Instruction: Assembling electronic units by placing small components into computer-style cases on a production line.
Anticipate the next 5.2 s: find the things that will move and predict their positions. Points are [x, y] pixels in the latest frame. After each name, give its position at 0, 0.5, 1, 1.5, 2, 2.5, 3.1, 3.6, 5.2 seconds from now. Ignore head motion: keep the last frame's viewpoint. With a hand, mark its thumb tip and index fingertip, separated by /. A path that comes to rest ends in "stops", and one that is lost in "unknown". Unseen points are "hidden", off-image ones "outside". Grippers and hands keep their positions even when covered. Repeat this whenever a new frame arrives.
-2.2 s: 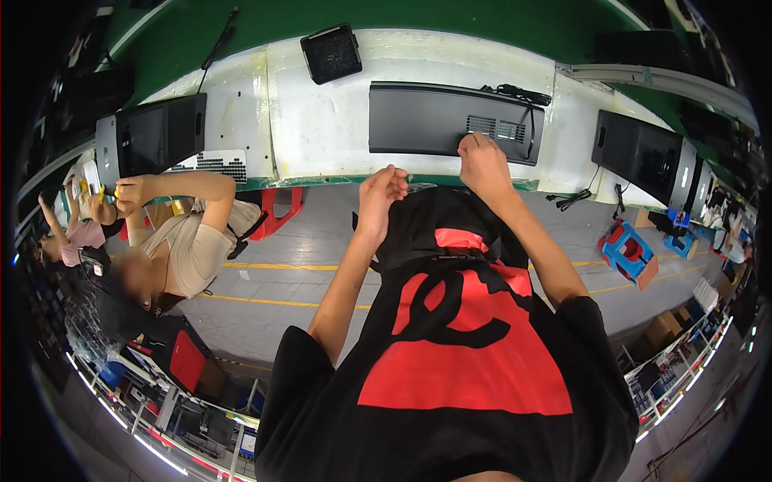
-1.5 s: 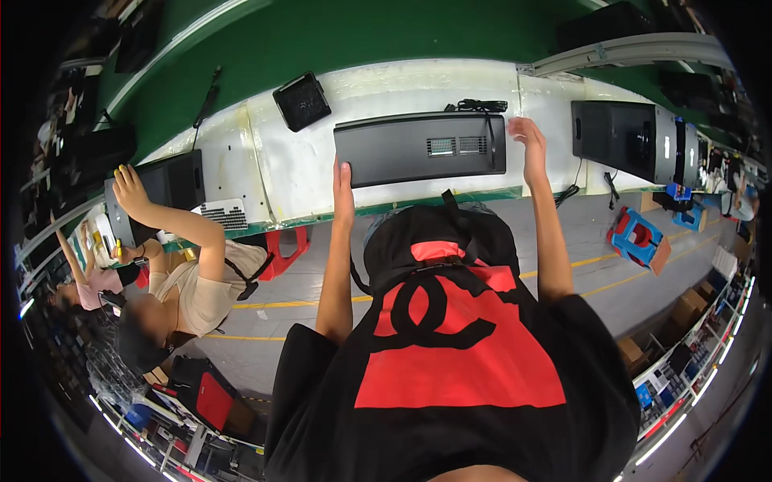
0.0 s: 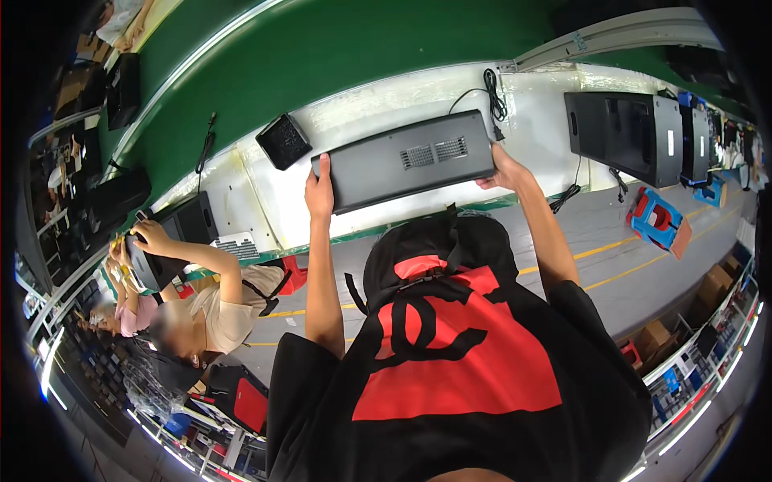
black appliance case with power cord: [404, 161] [402, 169] [422, 158] outside outside outside outside stops
black appliance case with power cord: [622, 135] [622, 135] [622, 135] [622, 135] [622, 135] [622, 135] [622, 135] [641, 132] [450, 163]
left hand: [324, 159]/[317, 167] [321, 182]/[322, 174] [300, 148]/[338, 153] [339, 143]/[351, 138] [335, 249]/[344, 246] [332, 152]/[343, 152] [361, 196]/[370, 194] [645, 118]/[639, 119] [336, 170]/[345, 164]
right hand: [484, 138]/[470, 162] [476, 117]/[461, 115] [516, 91]/[496, 90] outside outside outside [658, 142]/[688, 137] [595, 234]/[597, 235] [549, 191]/[540, 195]

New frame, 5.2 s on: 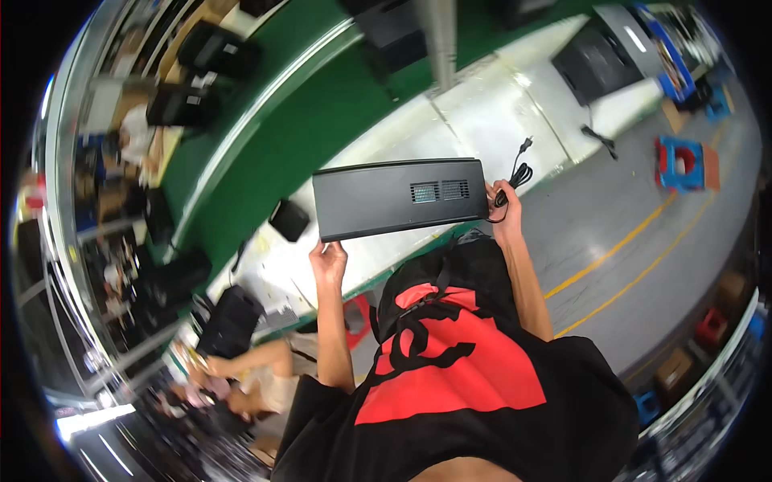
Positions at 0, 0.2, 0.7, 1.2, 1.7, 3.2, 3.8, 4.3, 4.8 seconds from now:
black appliance case with power cord: [401, 199] [378, 210] [384, 222] [387, 222] [377, 224] [367, 226] stops
left hand: [317, 236]/[322, 229] [342, 256]/[343, 252] [355, 262]/[353, 257] [345, 273]/[353, 265] [324, 249]/[323, 244] [305, 217]/[302, 216] [276, 219]/[277, 215] [310, 288]/[312, 278] [322, 278]/[325, 269]
right hand: [505, 184]/[498, 192] [459, 165]/[459, 174] [391, 158]/[394, 147] [389, 156]/[406, 152] [430, 168]/[432, 154] [528, 260]/[532, 252] [509, 228]/[513, 219] [314, 277]/[298, 277] [327, 268]/[317, 259]

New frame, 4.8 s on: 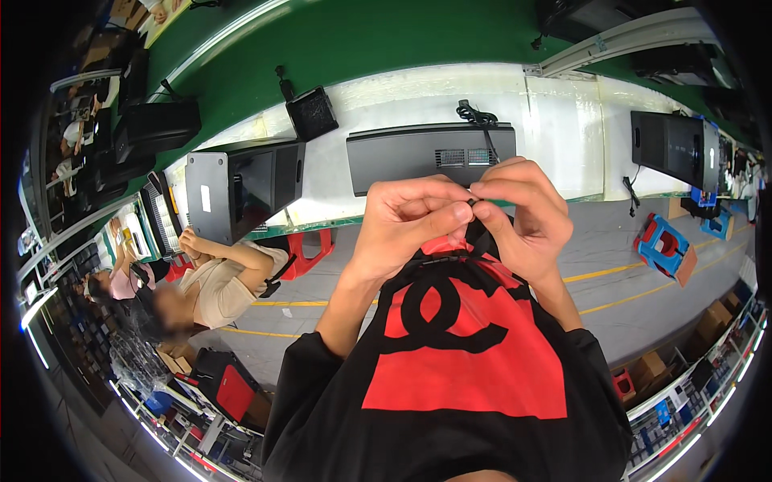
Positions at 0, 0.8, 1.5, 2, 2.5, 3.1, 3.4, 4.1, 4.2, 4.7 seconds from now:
small black components: [472, 201] [486, 229] [470, 216] [456, 207] [466, 210] [468, 214] hidden hidden hidden hidden
left hand: [462, 210]/[470, 199] [475, 231]/[483, 226] [438, 194]/[444, 190] [445, 205]/[461, 201] [451, 210]/[462, 200] [459, 216]/[464, 199] [455, 203]/[457, 192] [415, 199]/[417, 194] [415, 197]/[417, 192] [417, 194]/[419, 188]
right hand: [476, 200]/[483, 186] [502, 228]/[502, 223] [513, 185]/[514, 179] [516, 175]/[526, 163] [477, 216]/[478, 209] [477, 222]/[482, 214] [499, 207]/[501, 204] [503, 184]/[503, 179] [504, 185]/[503, 178] [505, 192]/[502, 183]

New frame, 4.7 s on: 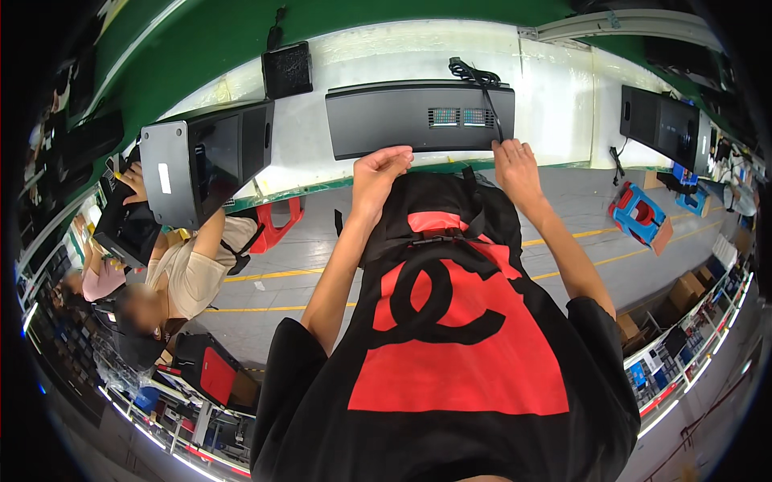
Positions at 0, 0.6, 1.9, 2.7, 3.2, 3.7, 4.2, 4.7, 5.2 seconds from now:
black appliance case with power cord: [420, 118] [420, 118] [420, 118] [420, 118] [420, 118] [420, 118] [414, 120] [427, 105] [422, 82]
left hand: [408, 155]/[409, 149] [426, 185]/[440, 170] [369, 175]/[381, 175] [360, 295]/[366, 278] [362, 291]/[363, 279] [356, 273]/[355, 264] [312, 135]/[323, 127] [317, 129]/[324, 126] [342, 121]/[317, 97]
right hand: [500, 155]/[498, 146] [494, 151]/[495, 147] [433, 149]/[436, 147] [526, 196]/[518, 205] [521, 256]/[508, 249] [517, 239]/[499, 245] [506, 123]/[492, 117] [532, 122]/[514, 120] [508, 100]/[506, 113]

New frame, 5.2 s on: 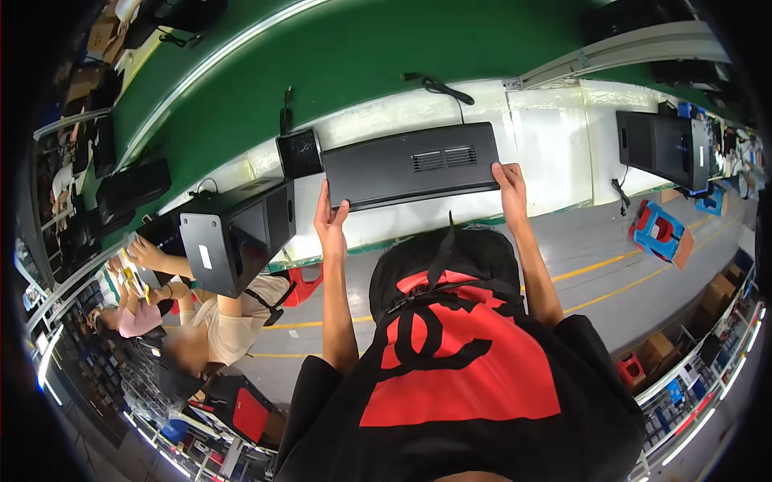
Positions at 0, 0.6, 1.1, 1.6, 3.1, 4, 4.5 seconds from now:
black appliance case with power cord: [411, 165] [414, 185] stops
left hand: [350, 202]/[327, 181] [308, 162]/[298, 147] [313, 154]/[312, 147] [305, 148]/[306, 140] [413, 238]/[412, 216] [400, 199]/[398, 195] [399, 194]/[400, 188]
right hand: [496, 163]/[497, 175] [535, 198]/[528, 194] [549, 271]/[548, 265] [554, 239]/[553, 232] [430, 248]/[437, 238] [498, 160]/[500, 159] [500, 147]/[497, 138]

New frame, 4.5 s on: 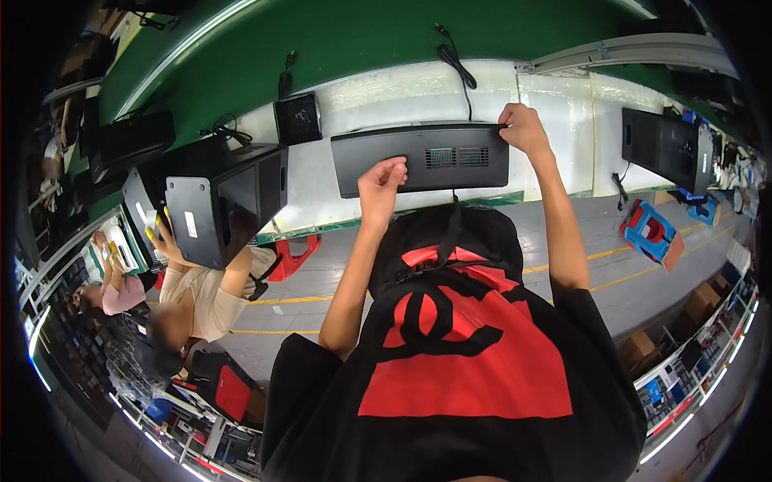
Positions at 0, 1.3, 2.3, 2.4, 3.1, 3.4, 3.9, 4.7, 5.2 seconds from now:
black appliance case with power cord: [421, 159] [417, 159] [417, 159] [417, 159] [414, 145] [416, 38] outside outside outside
black appliance case with gray base: [226, 204] [226, 204] [226, 204] [226, 204] [226, 204] [226, 204] [226, 204] [185, 234] [88, 281]
left hand: [404, 166]/[404, 160] [399, 176]/[398, 166] [402, 182]/[394, 157] [399, 183]/[390, 158] [338, 161]/[334, 155] [339, 62]/[345, 66] [224, 238]/[225, 213] [149, 284]/[142, 259] unknown
right hand: [508, 129]/[506, 120] [442, 159]/[444, 154] [431, 131]/[428, 119] [429, 132]/[425, 118] [506, 90]/[490, 97] outside outside [490, 120]/[479, 116] [341, 96]/[299, 148]

